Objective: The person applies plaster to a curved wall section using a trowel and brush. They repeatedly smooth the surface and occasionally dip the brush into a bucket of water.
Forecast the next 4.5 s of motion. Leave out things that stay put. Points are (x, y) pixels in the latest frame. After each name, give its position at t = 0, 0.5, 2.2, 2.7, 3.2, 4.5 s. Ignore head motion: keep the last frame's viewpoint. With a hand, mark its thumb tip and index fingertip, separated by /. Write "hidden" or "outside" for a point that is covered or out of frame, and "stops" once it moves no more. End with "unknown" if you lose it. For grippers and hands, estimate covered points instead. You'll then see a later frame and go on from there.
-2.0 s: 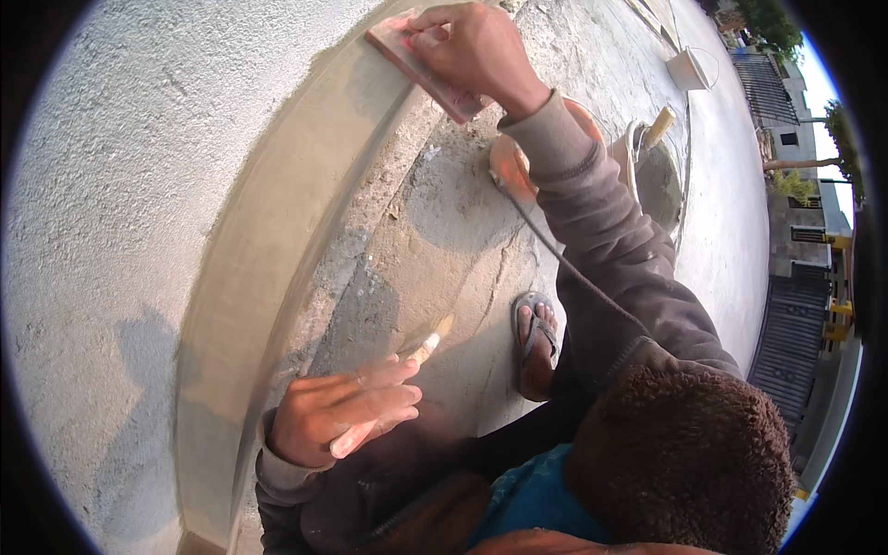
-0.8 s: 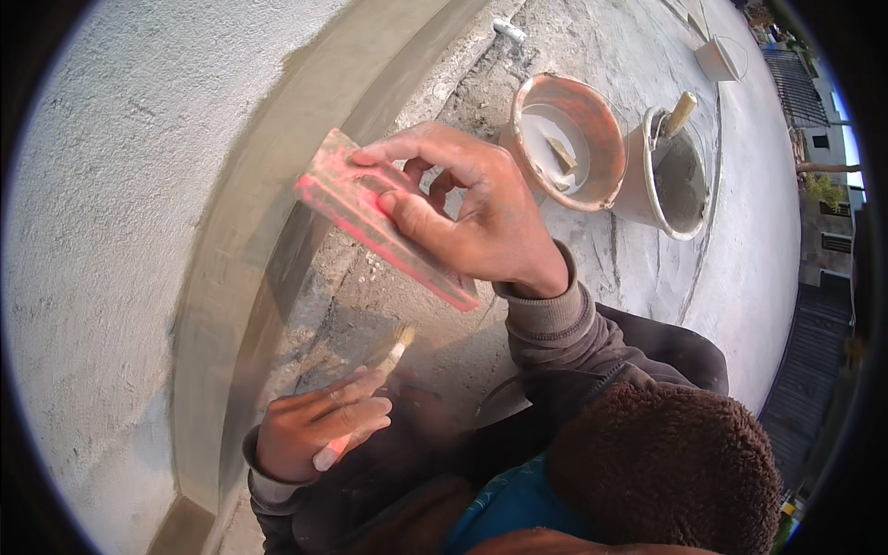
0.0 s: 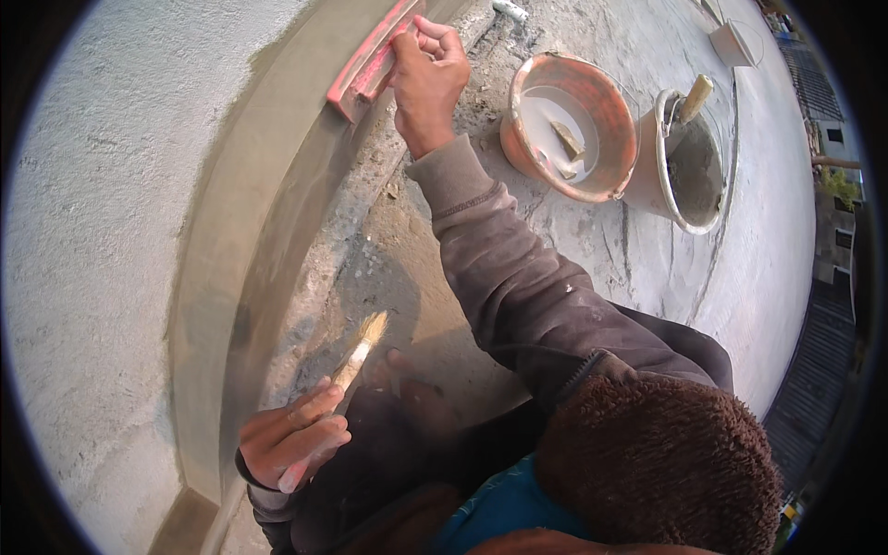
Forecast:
red rectangular plastering float: (375, 58) (372, 53) (252, 291) (251, 280) (391, 312) (373, 25)
paintbrush with pale bristles: (344, 377) (305, 415) (261, 517) (263, 512) (350, 431) (366, 502)
left hand: (347, 433)/(341, 420) (311, 458)/(298, 449) outside/(236, 543) outside/(227, 538) (392, 484)/(365, 470) (381, 513)/(363, 509)
right hand: (391, 49)/(405, 34) (399, 38)/(415, 25) (268, 299)/(285, 269) (260, 260)/(281, 229) (383, 275)/(349, 218) (344, 17)/(319, 16)

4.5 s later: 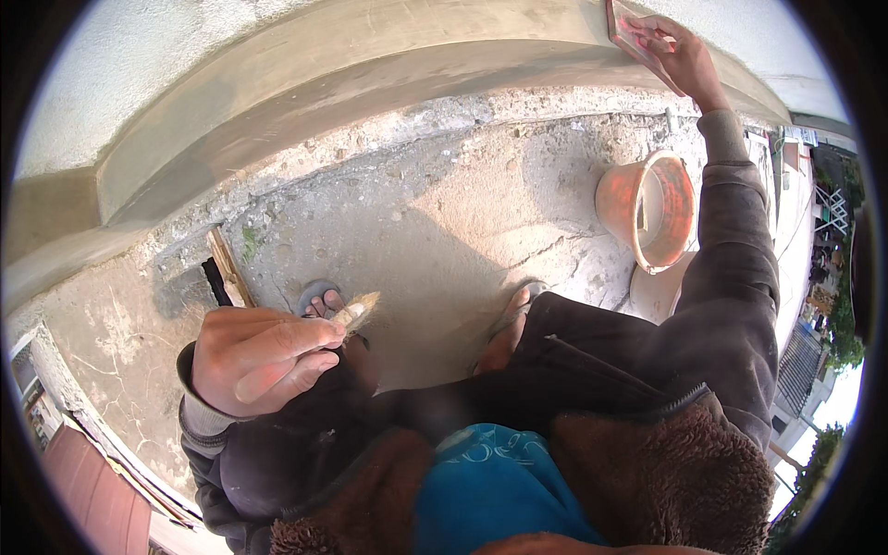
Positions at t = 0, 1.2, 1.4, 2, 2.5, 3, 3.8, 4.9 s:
red rectangular plastering float: (642, 50) (507, 135) (596, 69) (617, 75) (694, 241) (710, 341) (673, 290) (691, 225)
paintbrush with pale bristles: (333, 327) (401, 199) (394, 247) (371, 269) (356, 259) (297, 239) (387, 252) (391, 320)
left hand: (327, 358)/(330, 330) (376, 266)/(382, 244) (371, 301)/(379, 281) (357, 292)/(368, 282) (331, 281)/(345, 269) (273, 245)/(281, 232) (385, 254)/(393, 240) (400, 377)/(411, 339)
right hand: (637, 31)/(627, 15) (535, 114)/(540, 85) (621, 34)/(613, 30) (596, 36)/(591, 34) (678, 50)/(679, 66) (721, 325)/(722, 318) (650, 274)/(648, 269) (699, 238)/(722, 212)

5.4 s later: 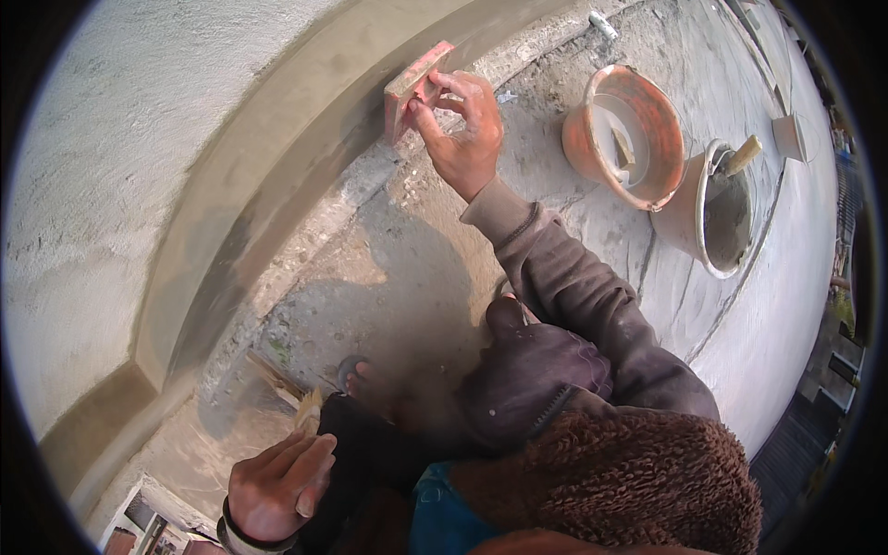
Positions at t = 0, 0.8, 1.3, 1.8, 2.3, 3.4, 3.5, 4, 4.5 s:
red rectangular plastering float: (413, 89) (430, 84) (378, 129) (407, 124) (460, 128) (384, 139) (391, 115) (417, 68) (395, 82)
paintbrush with pale bristles: (305, 427) (303, 421) (303, 425) (300, 426) (301, 427) (300, 433) (300, 432) (295, 433) (281, 415)
left hand: (328, 462)/(328, 441) (318, 459)/(320, 437) (316, 458)/(317, 438) (313, 460)/(313, 440) (312, 461)/(314, 441) (311, 464)/(312, 448) (312, 467)/(312, 449) (307, 465)/(307, 448) (278, 445)/(269, 423)
right hand: (416, 105)/(433, 75) (438, 79)/(448, 49) (390, 136)/(384, 109) (416, 124)/(413, 101) (484, 104)/(454, 92) (397, 141)/(390, 111) (399, 123)/(395, 90) (451, 44)/(469, 29) (424, 68)/(443, 58)

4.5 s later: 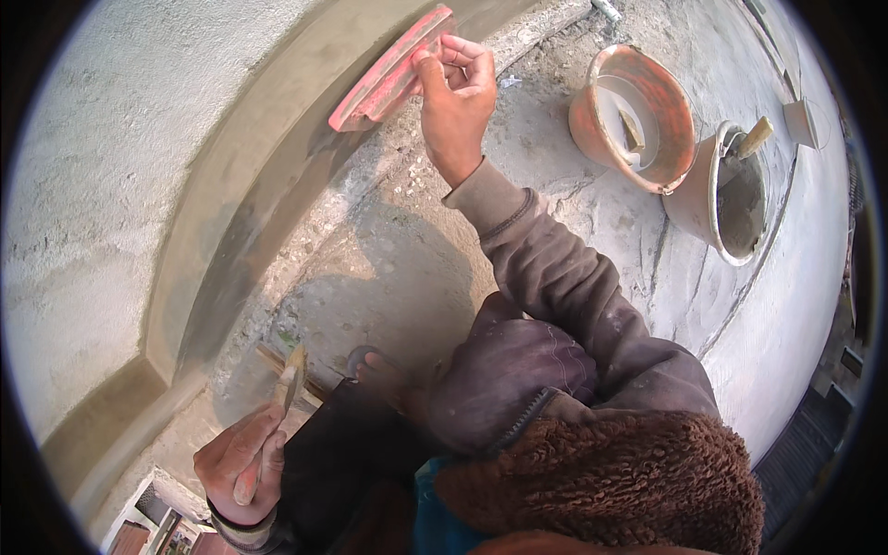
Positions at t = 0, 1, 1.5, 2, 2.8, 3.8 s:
red rectangular plastering float: (391, 69) (330, 101) (401, 55) (484, 15) (488, 46) (345, 97)
paintbrush with pale bristles: (282, 405) (300, 361) (272, 381) (260, 393) (340, 384) (292, 410)
left hand: (279, 435)/(269, 412) (326, 440)/(311, 419) (289, 462)/(279, 439) (271, 466)/(263, 436) (359, 481)/(370, 441) (313, 481)/(304, 458)
right hand: (418, 53)/(438, 43) (350, 90)/(378, 67) (425, 33)/(447, 25) outside (482, 9)/outside (329, 76)/(319, 65)

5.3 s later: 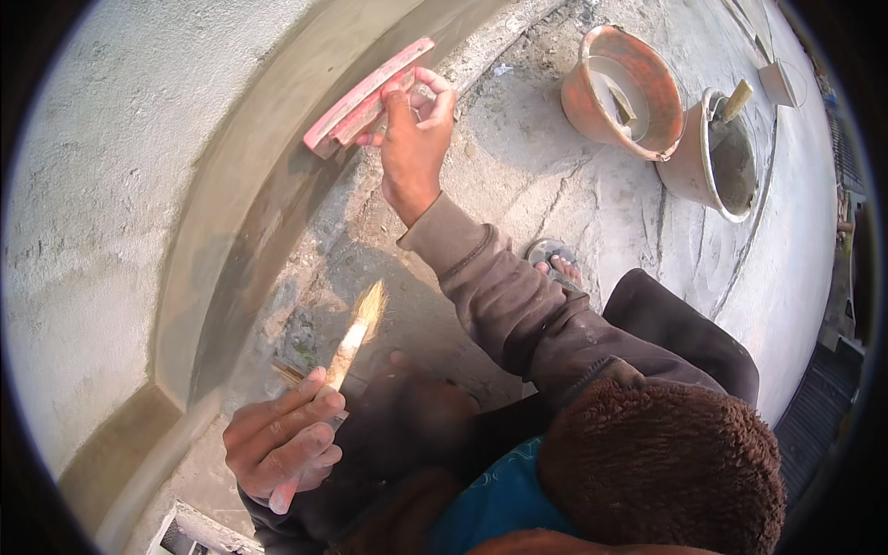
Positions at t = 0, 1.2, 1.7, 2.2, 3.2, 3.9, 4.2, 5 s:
red rectangular plastering float: (366, 97) (695, 132) (655, 133) (672, 133) (672, 114) (692, 113) (700, 113) (685, 73)
paintbrush with pale bristles: (340, 364) (615, 60) (674, 92) (611, 73) (676, 51) (633, 80) (689, 79) (618, 69)
left hand: (341, 444)/(324, 417) (637, 65)/(618, 57) (684, 101)/(680, 90) (620, 71)/(601, 70) (692, 49)/(680, 53) (645, 81)/(628, 87) (697, 79)/(685, 80) (627, 47)/(615, 45)
right hand: (391, 85)/(412, 74) (716, 125)/(699, 108) (672, 116)/(645, 108) (693, 130)/(673, 116) (682, 119)/(683, 100) (693, 123)/(706, 110) (695, 121)/(712, 109) (707, 83)/(718, 73)

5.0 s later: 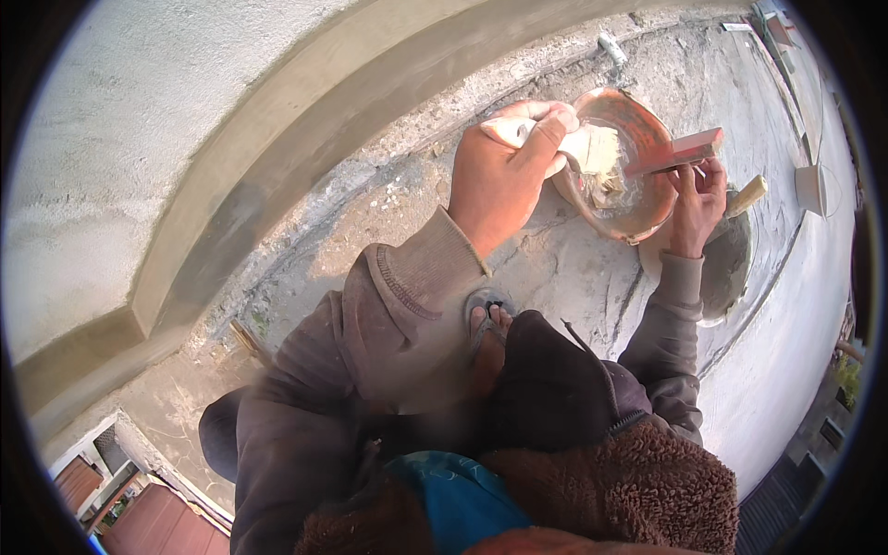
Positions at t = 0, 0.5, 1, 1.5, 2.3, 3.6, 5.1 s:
red rectangular plastering float: (676, 153) (575, 84) (398, 69) (469, 43) (507, 61) (207, 277) (236, 217)
paintbrush with pale bristles: (555, 140) (329, 300) (223, 370) (212, 379) (217, 392) (181, 415) (162, 388)
left hand: (563, 117)/(567, 112) (302, 278)/(331, 263) (222, 377)/(221, 357) (200, 386)/(204, 373) (204, 406)/(209, 389) (180, 442)/(174, 423) (137, 423)/(130, 401)
right hand: (698, 169)/(716, 159) (585, 77)/(592, 33) (409, 63)/(440, 41) (514, 14)/(530, 3) (544, 30)/(557, 8) (223, 289)/(203, 281) (231, 225)/(262, 205)

